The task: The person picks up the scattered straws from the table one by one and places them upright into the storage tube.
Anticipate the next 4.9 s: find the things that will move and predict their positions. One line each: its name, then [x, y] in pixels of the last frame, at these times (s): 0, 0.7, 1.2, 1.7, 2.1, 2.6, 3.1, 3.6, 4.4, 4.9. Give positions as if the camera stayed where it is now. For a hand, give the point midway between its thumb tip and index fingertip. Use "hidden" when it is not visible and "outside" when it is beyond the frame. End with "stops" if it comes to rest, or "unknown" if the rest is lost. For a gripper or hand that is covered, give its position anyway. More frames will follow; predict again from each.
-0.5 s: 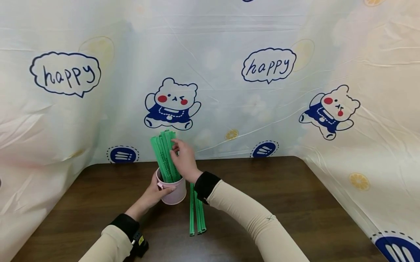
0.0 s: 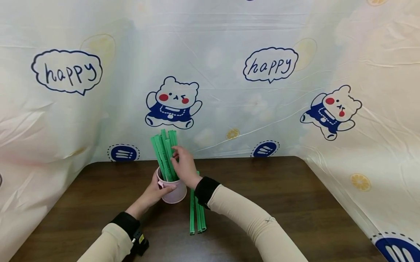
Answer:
green wrapped straw: [201, 206] [201, 206] [201, 206] [205, 201] [210, 196] [193, 133] [172, 155] [175, 160] hidden hidden
right hand: [165, 153] [194, 170] [193, 181] [197, 185] [198, 181] [188, 118] [165, 144] [164, 156] [186, 160] [189, 186]

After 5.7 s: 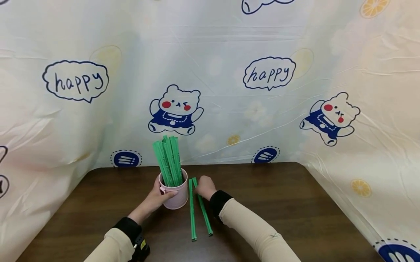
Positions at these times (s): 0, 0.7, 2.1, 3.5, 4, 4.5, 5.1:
green wrapped straw: [203, 206] [200, 144] [177, 164] hidden hidden hidden hidden
green wrapped straw: [192, 210] [192, 210] [192, 210] [196, 208] [197, 211] [205, 170] [185, 140]
right hand: [193, 191] [191, 128] [170, 157] [186, 194] [187, 194] [198, 152] [181, 123]

